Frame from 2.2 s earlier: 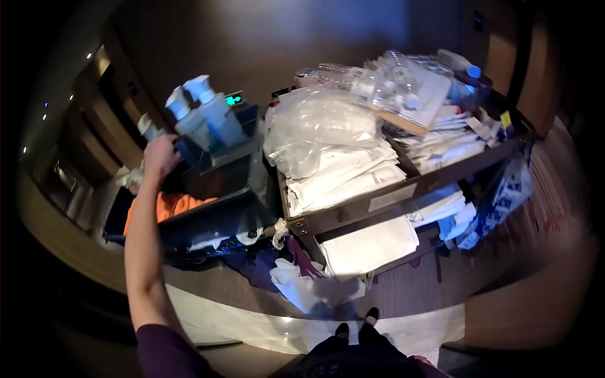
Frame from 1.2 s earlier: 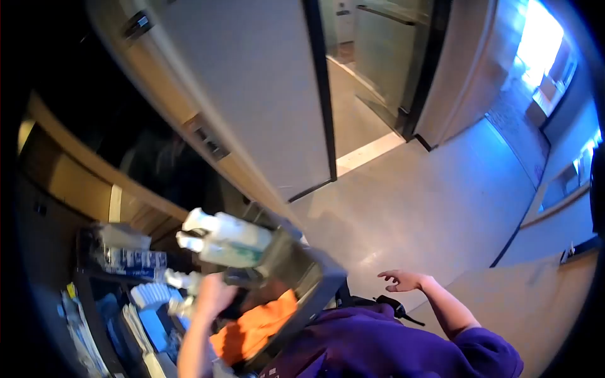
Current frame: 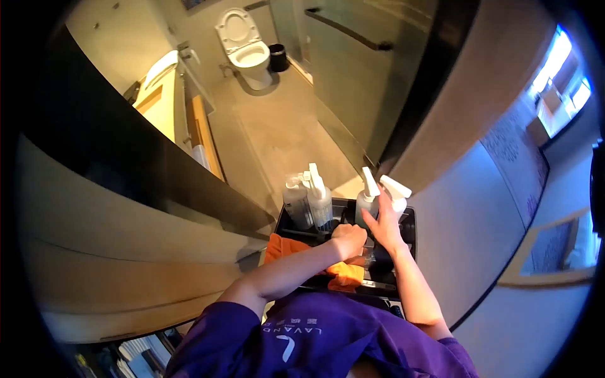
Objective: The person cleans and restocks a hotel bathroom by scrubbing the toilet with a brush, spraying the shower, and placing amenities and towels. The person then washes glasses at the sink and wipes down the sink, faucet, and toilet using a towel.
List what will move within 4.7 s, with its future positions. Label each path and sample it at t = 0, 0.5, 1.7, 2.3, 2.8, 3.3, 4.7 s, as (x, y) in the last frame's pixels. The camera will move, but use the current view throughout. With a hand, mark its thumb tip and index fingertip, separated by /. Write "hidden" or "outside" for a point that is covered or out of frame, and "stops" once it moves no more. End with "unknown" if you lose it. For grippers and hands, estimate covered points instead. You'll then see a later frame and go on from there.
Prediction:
black cleaning caddy: (342, 248) (302, 167) (237, 56) (227, 58) stops
spray bottle with green liquid: (367, 203) (318, 148) (279, 26) (264, 43) (263, 40) (259, 39) (229, 48)
left hand: (357, 248)/(353, 242) (319, 161)/(307, 162) (236, 52)/(229, 60) (227, 55)/(220, 63) (233, 53)/(228, 61) stops
right hand: (364, 210)/(379, 184) (308, 140)/(308, 131) (273, 17)/(274, 17) (252, 36)/(256, 37) (250, 37)/(255, 37) (247, 36)/(250, 37) (227, 40)/(225, 38)

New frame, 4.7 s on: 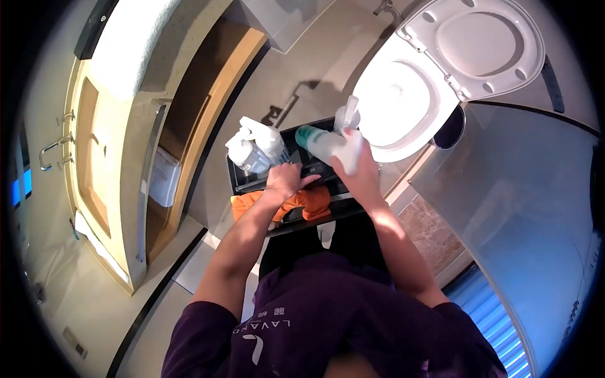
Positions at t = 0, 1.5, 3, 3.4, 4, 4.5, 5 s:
black cleaning caddy: (298, 180) (302, 170) (311, 179) (314, 186) (311, 185) (310, 177) (308, 181)
spray bottle with green liquid: (329, 146) (289, 145) stops
white toilet brush: hidden (362, 219) (394, 128) (426, 109) (409, 100) (385, 108) (373, 152)
orange cloth: (288, 204) (313, 191) (316, 198) stops
left hand: (318, 178)/(295, 176) (311, 163)/(297, 148) (290, 187)/(280, 190) (290, 187)/(281, 189) (289, 187)/(280, 189) (291, 185)/(281, 186) (292, 191)/(282, 190)
right hand: (337, 157)/(350, 132) (419, 264)/(424, 247) (395, 136)/(399, 126) (441, 123)/(436, 111) (421, 103)/(416, 97) (397, 111)/(400, 119) (395, 162)/(391, 157)

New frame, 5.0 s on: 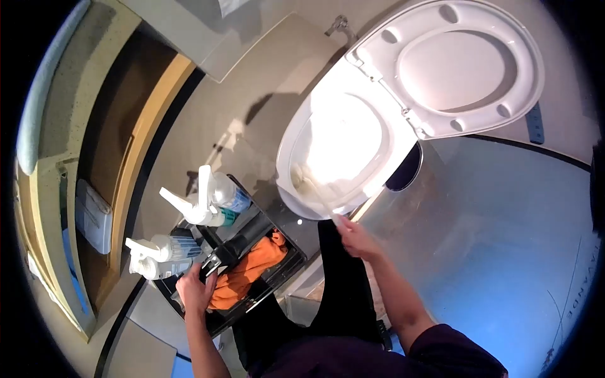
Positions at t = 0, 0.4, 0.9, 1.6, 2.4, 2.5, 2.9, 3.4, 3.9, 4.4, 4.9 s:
black cleaning caddy: (232, 260) (229, 266) (235, 269) (229, 261) (229, 261) (227, 262) (229, 263) (227, 270) (228, 266) (225, 274) (220, 279)
white toilet brush: (317, 196) (393, 122) (348, 216) (348, 114) (365, 173) (336, 182) (391, 117) (503, 151) (376, 87) (424, 154) (345, 170)
left hand: (213, 273)/(202, 271) (215, 278)/(203, 277) (217, 279)/(205, 277) (215, 271)/(204, 271) (214, 273)/(203, 273) (215, 274)/(203, 275) (216, 275)/(204, 278) (216, 281)/(202, 279) (214, 279)/(201, 274) (215, 280)/(202, 277) (219, 284)/(204, 270)
right hand: (339, 228)/(334, 219) (416, 180)/(416, 157) (356, 275)/(362, 260) (359, 165)/(363, 146) (371, 202)/(379, 187) (351, 199)/(351, 190) (405, 169)/(406, 147) (463, 207)/(484, 195) (386, 165)/(389, 136) (434, 214)/(437, 191) (363, 210)/(360, 195)

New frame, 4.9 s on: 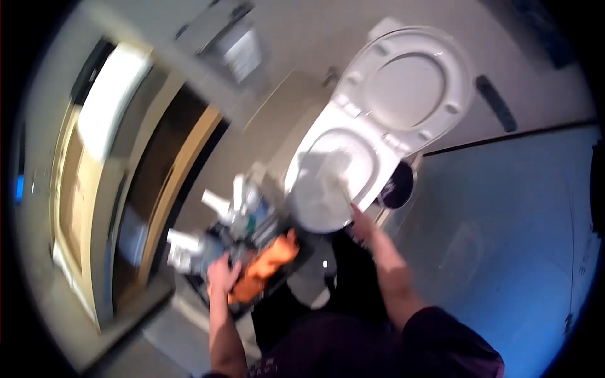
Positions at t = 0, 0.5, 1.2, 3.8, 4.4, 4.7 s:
black cleaning caddy: (241, 260) (227, 264) (164, 301) (76, 283) (75, 280) (70, 282)
white toilet brush: (340, 187) (326, 180) (169, 313) (63, 279) stops
black amenity box with drawer: (92, 72) (92, 72) (92, 72) (103, 61) (87, 72) (87, 74)
left hand: (240, 262)/(229, 253) (220, 262)/(213, 261) (135, 310)/(146, 313) (57, 306)/(67, 317) (55, 284)/(63, 291) (54, 285)/(60, 291)
right hand: (353, 211)/(351, 202) (346, 209)/(339, 194) (123, 286)/(121, 285) (112, 68)/(115, 61) (88, 78)/(88, 69) (42, 213)/(39, 212)

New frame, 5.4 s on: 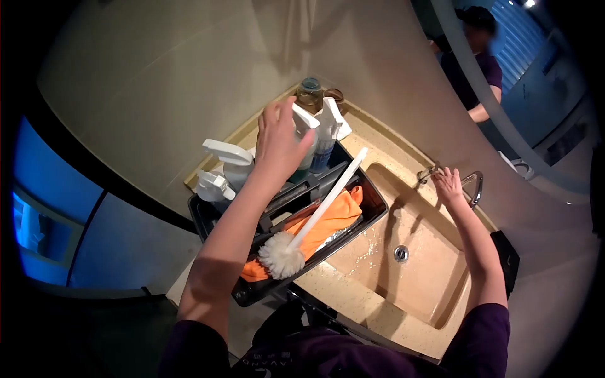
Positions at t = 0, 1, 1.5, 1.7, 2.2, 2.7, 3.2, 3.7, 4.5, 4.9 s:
black cleaning caddy: (293, 215) (293, 215) (293, 223) (293, 221) (295, 221) (306, 225) (317, 213) (317, 213) hidden hidden
spray bottle with blue label: (326, 134) (434, 291) (451, 296) (442, 283) (442, 289) (453, 297) (459, 290) (441, 276) outside outside
left hand: (315, 130)/(298, 97) (501, 266)/(523, 259) (356, 254)/(359, 234) (354, 250)/(348, 240) (354, 243)/(347, 238) (363, 251)/(366, 235) (387, 271)/(397, 263) (385, 271)/(393, 268) outside outside
right hand: (435, 182)/(435, 179) (463, 295)/(460, 272) (464, 271)/(466, 267) (459, 256)/(462, 255) (456, 264)/(459, 261) (463, 268)/(468, 268) (470, 263)/(474, 265) (455, 245)/(462, 249) outside unknown

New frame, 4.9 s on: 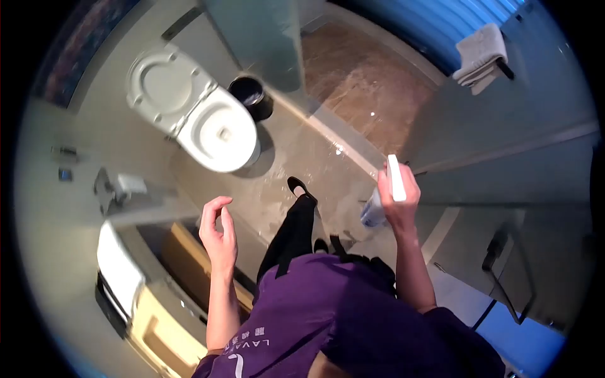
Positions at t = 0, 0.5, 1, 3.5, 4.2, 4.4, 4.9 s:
spray bottle with blue label: (381, 198) (401, 59) (384, 3) hidden (366, 58) (327, 115) (184, 295)
left hand: (223, 209)/(227, 201) outside outside unknown
right hand: (377, 177)/(385, 169) (404, 53)/(410, 48) outside unknown

